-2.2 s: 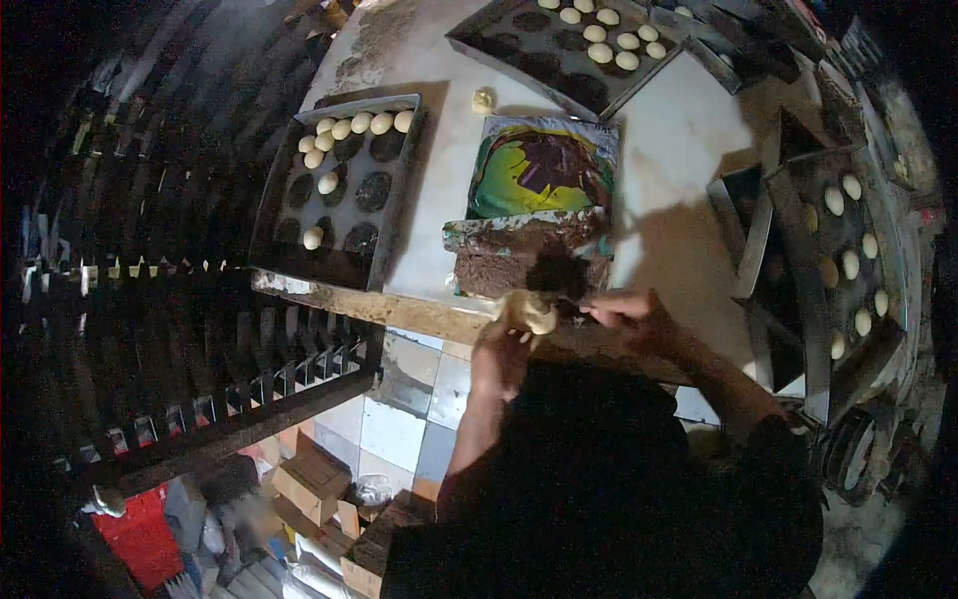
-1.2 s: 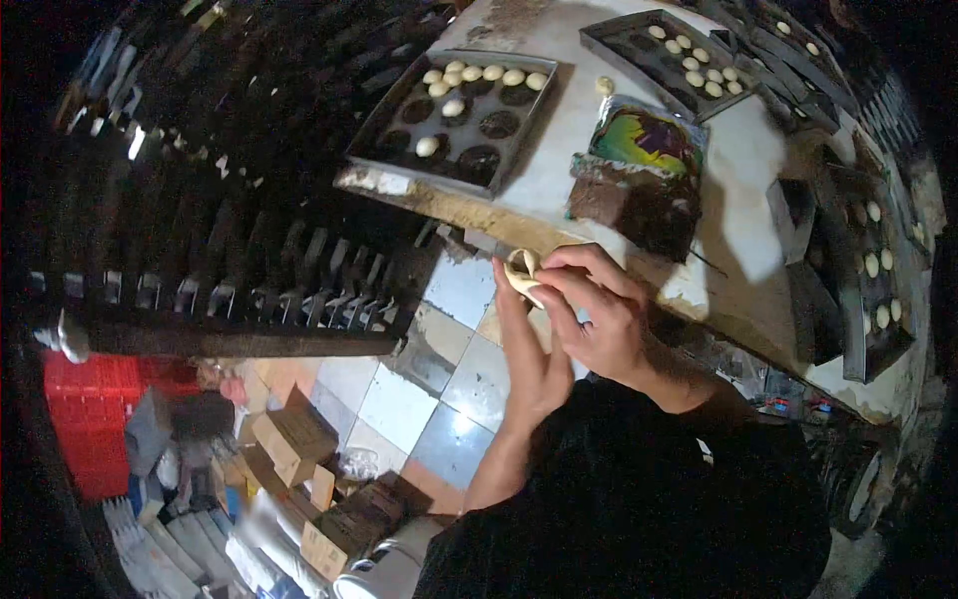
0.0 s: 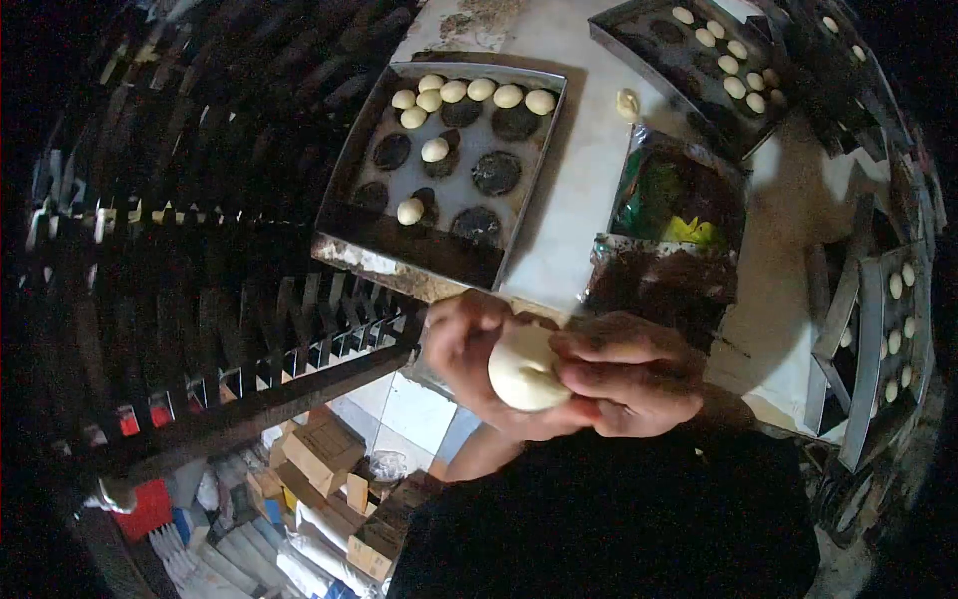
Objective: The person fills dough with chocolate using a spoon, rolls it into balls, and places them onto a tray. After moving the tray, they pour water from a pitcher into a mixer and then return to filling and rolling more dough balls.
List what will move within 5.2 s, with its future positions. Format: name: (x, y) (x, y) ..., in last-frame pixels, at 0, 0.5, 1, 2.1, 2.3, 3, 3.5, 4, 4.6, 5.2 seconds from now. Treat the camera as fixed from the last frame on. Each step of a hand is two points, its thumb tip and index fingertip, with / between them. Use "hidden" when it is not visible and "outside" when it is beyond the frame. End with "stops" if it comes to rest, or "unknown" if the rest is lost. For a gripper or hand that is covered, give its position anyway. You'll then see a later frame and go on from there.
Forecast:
pale dough ball: (527, 367) hidden hidden (493, 162) stops
pale dough ball: (413, 117) (413, 117) (413, 117) (593, 318) (576, 345) (592, 424) (613, 339) (650, 321) (528, 505) (504, 492)
metal spoon: (732, 346) (732, 346) (732, 346) (732, 346) (732, 346) (718, 339) (710, 339) (728, 338) (725, 358) (721, 383)
left hand: (600, 407)/(450, 312) (488, 252)/(486, 241) (362, 180)/(359, 166) (623, 350)/(598, 298) (621, 393)/(609, 353) (570, 451)/(591, 437) (621, 356)/(621, 336) (659, 328)/(669, 315) (524, 575)/(508, 516) (488, 560)/(491, 500)
right hand: (565, 397)/(563, 372) (419, 253)/(415, 220) (460, 187)/(454, 146) (623, 338)/(621, 297) (600, 343)/(590, 335) (731, 352)/(732, 331) (728, 348)/(720, 337) (724, 359)/(725, 333) (552, 557)/(560, 551) (512, 544)/(505, 540)

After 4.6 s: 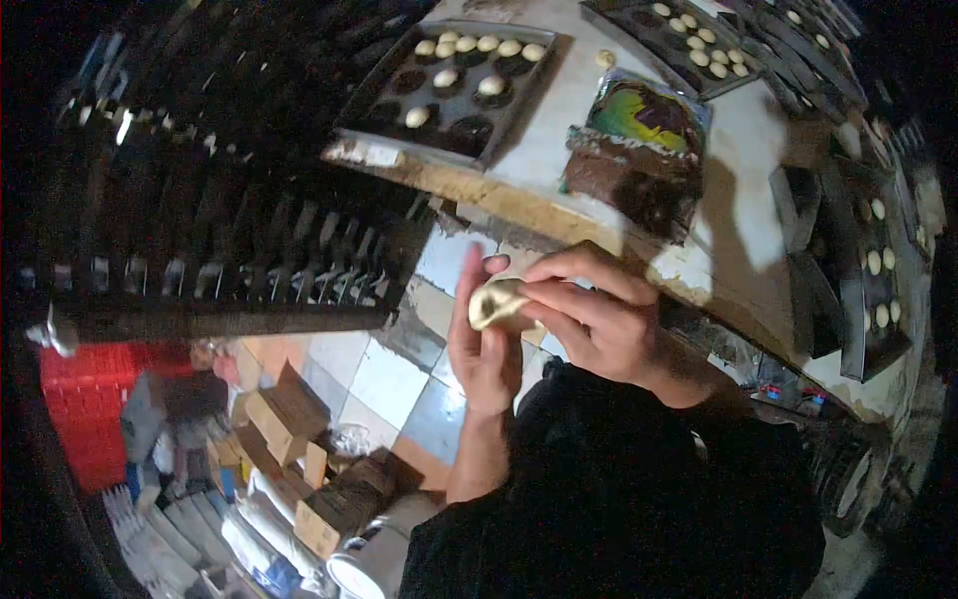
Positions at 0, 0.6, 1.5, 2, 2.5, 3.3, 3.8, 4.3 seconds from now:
pale dough ball: (497, 304) (461, 256) (455, 153) (461, 136) (466, 124) stops
pale dough ball: (445, 49) (445, 49) (445, 49) (445, 49) (445, 50) (579, 72) (585, 281) (557, 228)
metal spoon: (698, 235) (696, 239) (696, 239) (696, 239) (696, 239) (696, 239) (696, 239) (679, 228)
left hand: (489, 329)/(475, 254) (444, 286)/(458, 223) (475, 152)/(476, 151) (350, 118)/(349, 107) (461, 43)/(451, 48) (586, 83)/(569, 60) (573, 272)/(589, 275) (534, 224)/(551, 218)
right hand: (526, 311)/(537, 275) (477, 248)/(469, 216) (436, 112)/(429, 93) (464, 142)/(451, 112) (500, 115)/(502, 94) (578, 83)/(574, 68) (602, 242)/(578, 245) (700, 248)/(692, 225)

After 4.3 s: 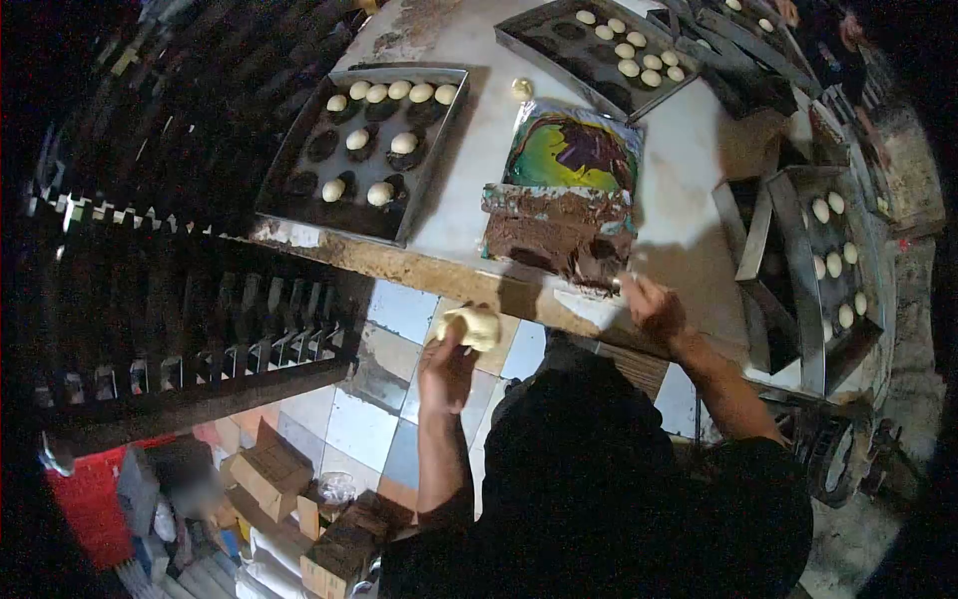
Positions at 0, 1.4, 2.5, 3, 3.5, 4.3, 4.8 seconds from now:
pale dough ball: (472, 326) (468, 331) (296, 215) (295, 222) (270, 183) (285, 184) (294, 185)
pale dough ball: (337, 103) (337, 103) (337, 103) (337, 103) (337, 103) (344, 99) (411, 135)
metal spoon: (611, 280) (645, 282) stops
left hand: (448, 327)/(468, 310) (525, 361)/(449, 319) (292, 230)/(311, 211) (316, 204)/(307, 201) (248, 231)/(245, 218) (353, 99)/(341, 102) (417, 159)/(393, 126)
right hand: (635, 299)/(624, 278) (478, 358)/(486, 317) (334, 236)/(317, 204) (292, 185)/(293, 180) (265, 190)/(263, 176) (395, 161)/(405, 146) (415, 168)/(417, 118)

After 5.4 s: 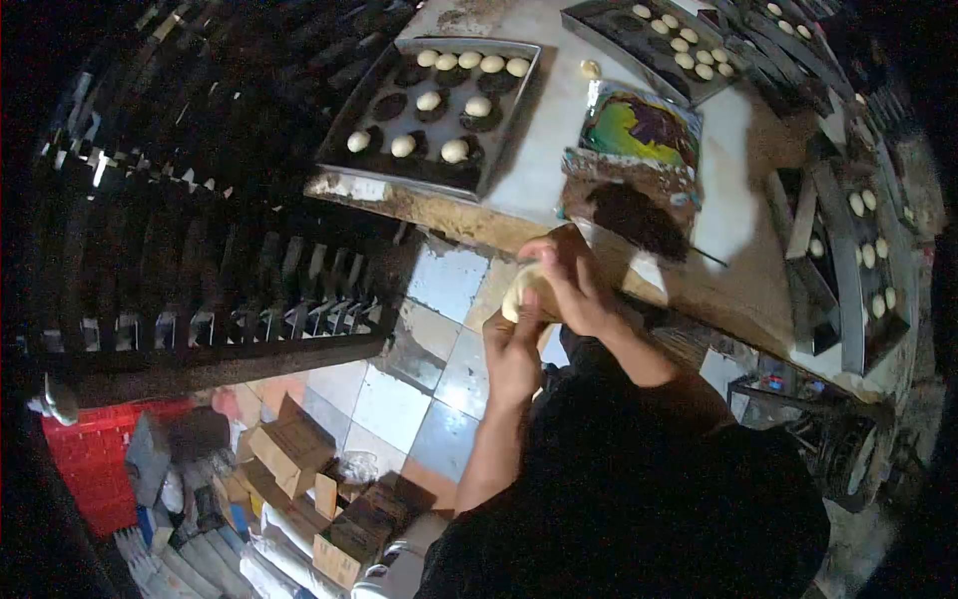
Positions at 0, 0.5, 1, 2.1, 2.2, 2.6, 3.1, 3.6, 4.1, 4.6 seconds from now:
pale dough ball: (519, 294) (617, 314) (606, 247) (622, 230) (583, 250) (482, 423) (447, 303) (443, 148) (390, 157) (383, 114)
metal spoon: (708, 256) (694, 250) (692, 225) (709, 260) stops
left hand: (530, 288)/(548, 279) (607, 308)/(614, 301) (608, 245)/(601, 231) (667, 259)/(612, 211) (634, 294)/(570, 245) (493, 462)/(470, 427) (380, 326)/(435, 300) (500, 97)/(463, 54) (398, 148)/(397, 144) (271, 192)/(264, 192)
right hand: (549, 254)/(534, 251) (710, 256)/(706, 235) (718, 241)/(709, 224) (648, 255)/(656, 219) (614, 282)/(623, 248) (491, 454)/(484, 405) (448, 286)/(447, 241) (472, 113)/(460, 97) (351, 129)/(346, 116) (364, 120)/(360, 96)

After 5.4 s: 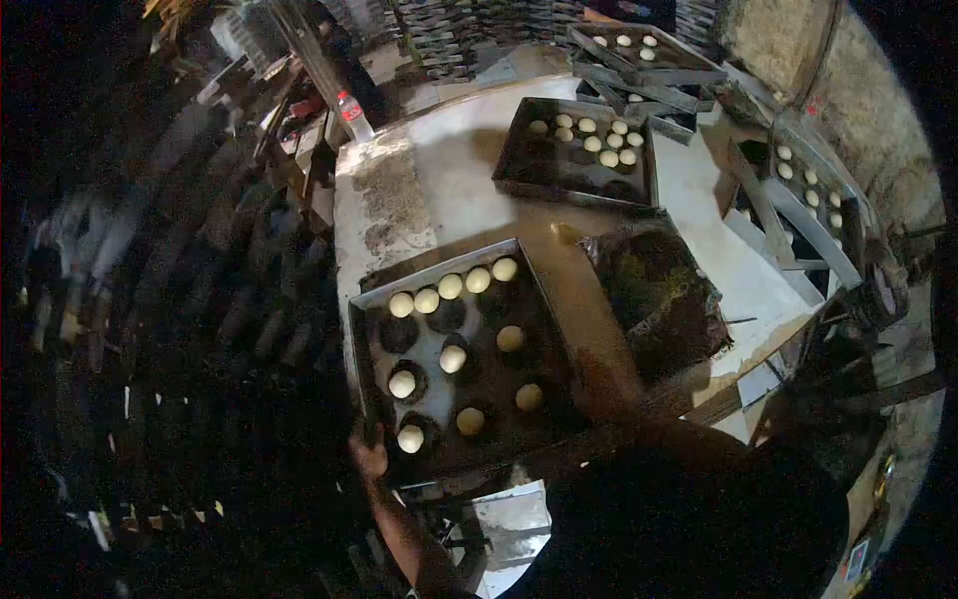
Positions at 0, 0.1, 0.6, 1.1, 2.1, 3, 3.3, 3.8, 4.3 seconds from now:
pale dough ball: (510, 338) (517, 337) (790, 198) (860, 183) (875, 178) hidden hidden hidden hidden
pale dough ball: (528, 397) (539, 397) (802, 263) (860, 220) hidden hidden hidden hidden hidden
pale dough ball: (410, 437) (419, 446) (773, 289) (840, 210) (851, 207) hidden hidden hidden hidden
pale dough ball: (401, 383) (406, 389) (689, 239) (813, 174) hidden hidden hidden hidden hidden
square metal baking tray: (461, 367) (468, 365) (782, 218) (846, 190) (859, 186) hidden hidden hidden hidden
left hand: (379, 429)/(370, 423) (385, 434)/(379, 425) (700, 299)/(676, 280) (808, 196)/(805, 181) (671, 494)/(656, 499) (749, 587)/(746, 584) (749, 571)/(747, 566) outside outside
right hand: (571, 380)/(574, 366) (587, 375)/(590, 362) (834, 249)/(842, 240) (874, 221)/(881, 217) (834, 174)/(830, 151) (682, 513)/(678, 506) (666, 582)/(662, 572) unknown

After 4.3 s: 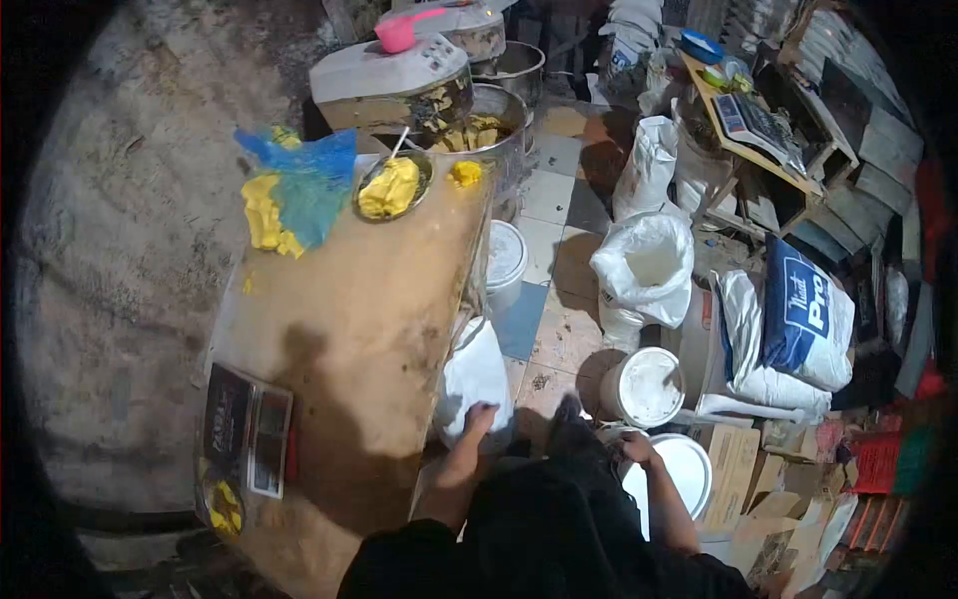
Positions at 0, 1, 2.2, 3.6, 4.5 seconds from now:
pink plastic pitcher: (395, 33) (395, 33) (396, 31) (517, 39) (519, 51)
left hand: (500, 405)/(494, 410) (517, 231)/(518, 237) (550, 166)/(550, 167) (568, 122)/(568, 125) (565, 112)/(567, 117)
right hand: (614, 441)/(616, 445) (629, 169)/(628, 175) (414, 8)/(417, 17) (524, 23)/(527, 28) (526, 35)/(530, 39)

